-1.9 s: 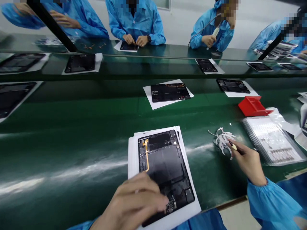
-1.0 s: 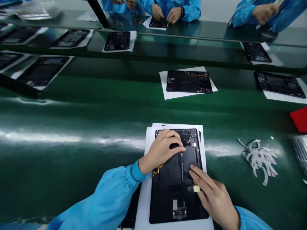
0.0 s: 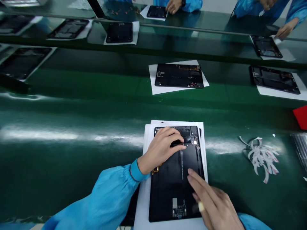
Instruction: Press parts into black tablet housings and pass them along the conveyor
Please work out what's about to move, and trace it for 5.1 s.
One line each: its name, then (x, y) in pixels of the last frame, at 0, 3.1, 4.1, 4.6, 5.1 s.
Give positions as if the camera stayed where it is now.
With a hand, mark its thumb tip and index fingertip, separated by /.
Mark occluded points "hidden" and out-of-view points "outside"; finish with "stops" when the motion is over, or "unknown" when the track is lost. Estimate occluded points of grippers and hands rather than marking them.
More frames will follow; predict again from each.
black tablet housing on white sheet: (177, 174) (153, 73) (132, 63) stops
black tablet housing on white sheet: (179, 75) hidden (192, 191) (177, 178) (177, 176)
black tweezers with cream tape band: (201, 206) hidden (239, 136) (243, 161) (220, 148)
left hand: (185, 147)/(183, 143) (140, 68)/(135, 66) (152, 187)/(157, 164) (151, 174)/(152, 160) (190, 152)/(193, 142)

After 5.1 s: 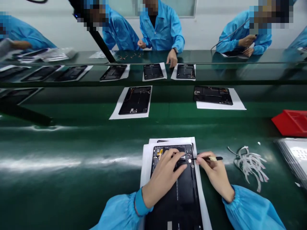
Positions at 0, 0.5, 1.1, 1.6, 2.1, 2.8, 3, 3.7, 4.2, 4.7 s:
black tweezers with cream tape band: (209, 158) (206, 159) (212, 156) (210, 158) (208, 162) (209, 163) (210, 163) (224, 159) (179, 162) (184, 191)
left hand: (184, 165)/(186, 155) (192, 170)/(193, 164) (186, 162)/(186, 166) (185, 162)/(186, 166) (184, 162)/(185, 162) (184, 162)/(184, 163) (184, 162)/(184, 162) (175, 162)/(176, 163) (170, 211)/(172, 216) outside/(183, 229)
right hand: (198, 158)/(199, 159) (194, 161)/(194, 162) (201, 155)/(202, 156) (199, 157)/(200, 157) (196, 161)/(196, 161) (199, 162)/(199, 163) (200, 162)/(200, 163) (218, 154)/(208, 156) (179, 165)/(177, 161) (185, 195)/(178, 195)

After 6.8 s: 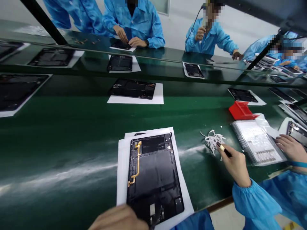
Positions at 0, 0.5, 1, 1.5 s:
black tweezers with cream tape band: (224, 149) (171, 179) stops
right hand: (220, 148)/(218, 146) (175, 177)/(164, 172) (174, 177)/(162, 171) (174, 176)/(162, 171)

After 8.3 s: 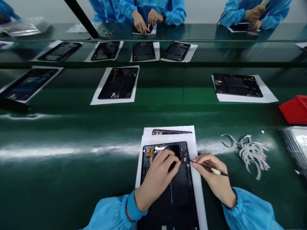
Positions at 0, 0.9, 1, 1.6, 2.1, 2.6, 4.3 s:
black tweezers with cream tape band: (211, 169) (205, 168) (205, 166) (215, 160) (196, 193) outside (274, 171)
left hand: (177, 161)/(179, 163) (178, 161)/(179, 165) (178, 162)/(179, 165) (176, 163)/(176, 158) (166, 178)/(167, 182) outside (155, 224)/outside
right hand: (194, 164)/(198, 166) (188, 165)/(191, 168) (189, 164)/(192, 167) (199, 160)/(204, 161) (189, 185)/(181, 175) outside (269, 168)/(269, 157)

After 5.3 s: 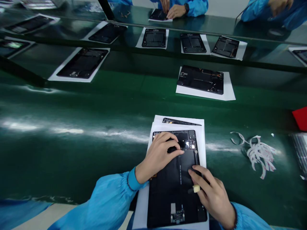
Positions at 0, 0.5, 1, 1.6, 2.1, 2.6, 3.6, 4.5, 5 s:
black tablet housing on white sheet: (177, 177) (177, 177) (177, 177) (181, 185) (134, 132) (143, 73) (133, 67) stops
black tablet housing on white sheet: (201, 79) (201, 79) (201, 79) (201, 79) (181, 75) (183, 86) (207, 196) (173, 174) (173, 174)
black tweezers with cream tape band: (196, 188) (198, 218) (187, 172) (208, 175) hidden hidden hidden (220, 160) (218, 156)
left hand: (182, 151)/(179, 151) (183, 151)/(179, 147) (144, 170)/(142, 166) (155, 192)/(149, 189) (105, 124)/(101, 122) (129, 67)/(125, 62) (157, 181)/(169, 141) (178, 155)/(179, 144) (188, 148)/(189, 150)
right hand: (203, 184)/(189, 172) (192, 200)/(185, 186) (183, 163)/(181, 151) (205, 167)/(203, 169) (204, 82)/(211, 83) unknown

